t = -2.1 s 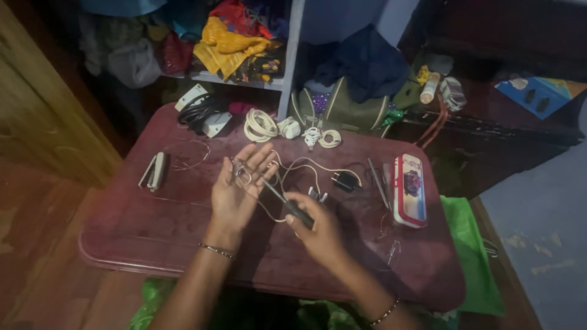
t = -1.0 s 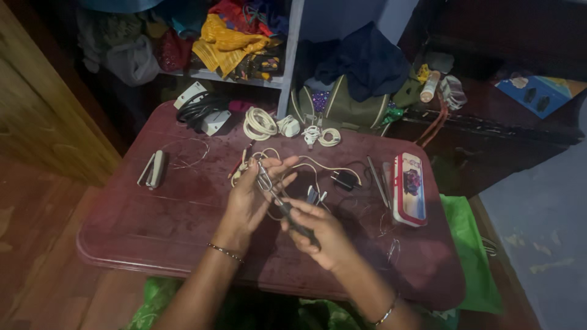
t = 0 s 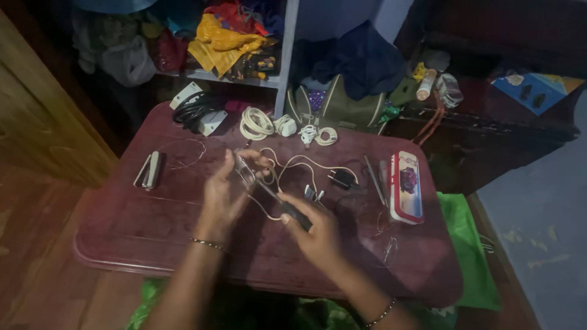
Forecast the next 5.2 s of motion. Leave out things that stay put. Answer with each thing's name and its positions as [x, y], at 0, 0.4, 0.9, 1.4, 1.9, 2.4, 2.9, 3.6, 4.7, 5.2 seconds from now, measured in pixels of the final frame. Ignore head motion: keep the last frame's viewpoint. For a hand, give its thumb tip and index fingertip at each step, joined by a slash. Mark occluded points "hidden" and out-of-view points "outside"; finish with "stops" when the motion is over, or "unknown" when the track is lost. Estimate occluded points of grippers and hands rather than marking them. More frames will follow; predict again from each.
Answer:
black-handled screwdriver: [284, 205] [299, 196] [286, 206] [284, 207] [284, 209] [288, 212] [282, 205] [315, 197] [310, 195] [301, 202]
small shiny metal clip: [244, 171] [243, 170] [243, 186] [241, 187] [243, 185] [253, 188] [249, 180] [281, 210] [267, 185] [272, 183]
left hand: [226, 152]/[255, 157] [227, 143]/[255, 166] [244, 159]/[267, 178] [245, 159]/[266, 184] [248, 159]/[265, 185] [259, 163]/[275, 187] [230, 151]/[250, 175] [279, 177]/[284, 216] [261, 168]/[269, 176] [267, 170]/[278, 177]
right hand: [283, 218]/[282, 193] [298, 210]/[298, 186] [288, 218]/[285, 194] [287, 221]/[281, 198] [287, 222]/[282, 199] [289, 223]/[282, 203] [288, 215]/[281, 197] [302, 207]/[311, 187] [307, 210]/[305, 183] [306, 217]/[299, 195]

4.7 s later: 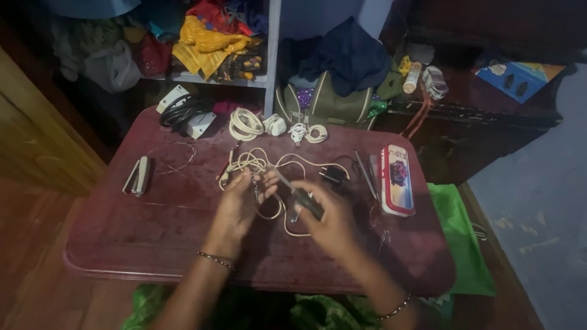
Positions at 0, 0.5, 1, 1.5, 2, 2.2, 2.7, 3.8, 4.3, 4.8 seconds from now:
black-handled screwdriver: [298, 194] [289, 201] [290, 203] [299, 209] [284, 204] [274, 203] [274, 209] [276, 209] [280, 215] [280, 203]
small shiny metal clip: [256, 186] [260, 184] [263, 186] [261, 190] [252, 189] [238, 186] [239, 187] [243, 187] [250, 185] [248, 186]
left hand: [248, 170]/[257, 177] [255, 171]/[266, 178] [255, 171]/[265, 182] [261, 173]/[270, 181] [250, 170]/[262, 180] [235, 163]/[252, 176] [239, 166]/[251, 178] [242, 169]/[254, 181] [245, 174]/[256, 178] [238, 169]/[253, 177]
right hand: [296, 209]/[293, 182] [295, 216]/[287, 194] [295, 216]/[289, 196] [303, 211]/[291, 199] [282, 213]/[279, 194] [282, 210]/[274, 197] [278, 214]/[271, 199] [280, 216]/[275, 201] [287, 213]/[277, 207] [281, 208]/[276, 195]

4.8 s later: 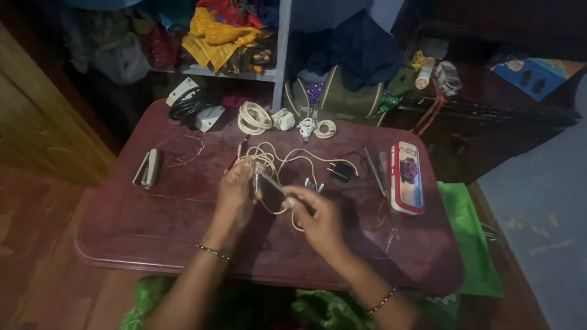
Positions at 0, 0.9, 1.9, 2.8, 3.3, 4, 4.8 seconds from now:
left hand: [247, 161]/[261, 169] [254, 164]/[266, 157] [252, 166]/[262, 157] [247, 163]/[258, 152] [254, 164]/[265, 155] [228, 156]/[255, 158] [244, 160]/[256, 171]
right hand: [289, 201]/[284, 188] [290, 203]/[285, 191] [295, 198]/[282, 193] [282, 214]/[281, 191] [286, 213]/[281, 188] [279, 214]/[275, 188] [284, 213]/[279, 191]

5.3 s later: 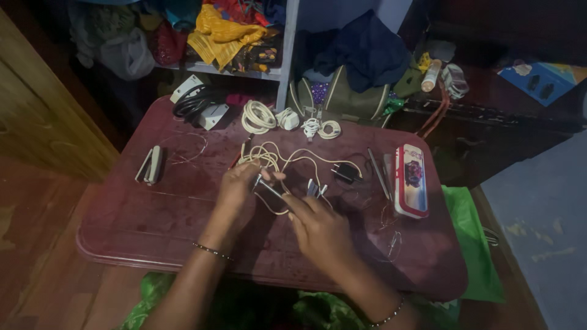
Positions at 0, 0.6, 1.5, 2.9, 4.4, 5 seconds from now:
left hand: [257, 161]/[265, 175] [263, 167]/[270, 182] [260, 162]/[270, 174] [244, 156]/[260, 162] [267, 168]/[277, 185] [245, 157]/[264, 157]
right hand: [292, 216]/[286, 195] [297, 219]/[291, 198] [298, 209]/[297, 189] [295, 209]/[292, 192] [300, 209]/[292, 199] [290, 208]/[285, 197]

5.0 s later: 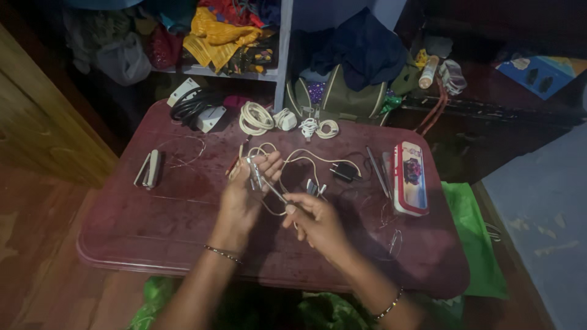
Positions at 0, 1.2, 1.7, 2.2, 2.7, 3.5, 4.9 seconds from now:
black-handled screwdriver: [286, 203] [287, 201] [285, 201] [296, 196] [310, 189] [306, 193] [291, 212]
small shiny metal clip: [254, 175] [265, 175] [263, 174] [279, 180] [306, 186] [253, 171] [264, 186]
left hand: [243, 158]/[262, 158] [253, 162]/[266, 162] [249, 160]/[268, 163] [258, 161]/[262, 179] [298, 194]/[308, 185] [247, 156]/[262, 171] [255, 154]/[261, 174]
right hand: [289, 209]/[284, 198] [288, 204]/[285, 188] [289, 206]/[282, 193] [303, 200]/[295, 185] [317, 194]/[310, 182] [312, 209]/[313, 183] [298, 225]/[298, 206]

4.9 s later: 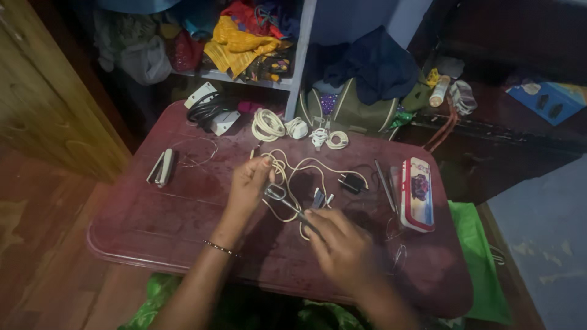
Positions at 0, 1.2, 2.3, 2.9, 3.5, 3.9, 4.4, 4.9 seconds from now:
black-handled screwdriver: [302, 217] [314, 188] [308, 150] [305, 192] [307, 191] [306, 193] [306, 193] [295, 194]
small shiny metal clip: [274, 192] [270, 195] [287, 177] [262, 153] [276, 158] [276, 160] [281, 161] [274, 160]
left hand: [268, 160]/[272, 180] [256, 162]/[273, 168] [285, 175]/[291, 181] [258, 152]/[264, 157] [270, 155]/[277, 161] [270, 155]/[275, 163] [273, 160]/[277, 168] [267, 157]/[271, 164]
right hand: [308, 231]/[309, 212] [301, 196]/[301, 194] [293, 168]/[296, 151] [307, 204]/[309, 185] [310, 202]/[309, 186] [308, 203]/[307, 187] [319, 200]/[315, 192] [298, 207]/[301, 190]

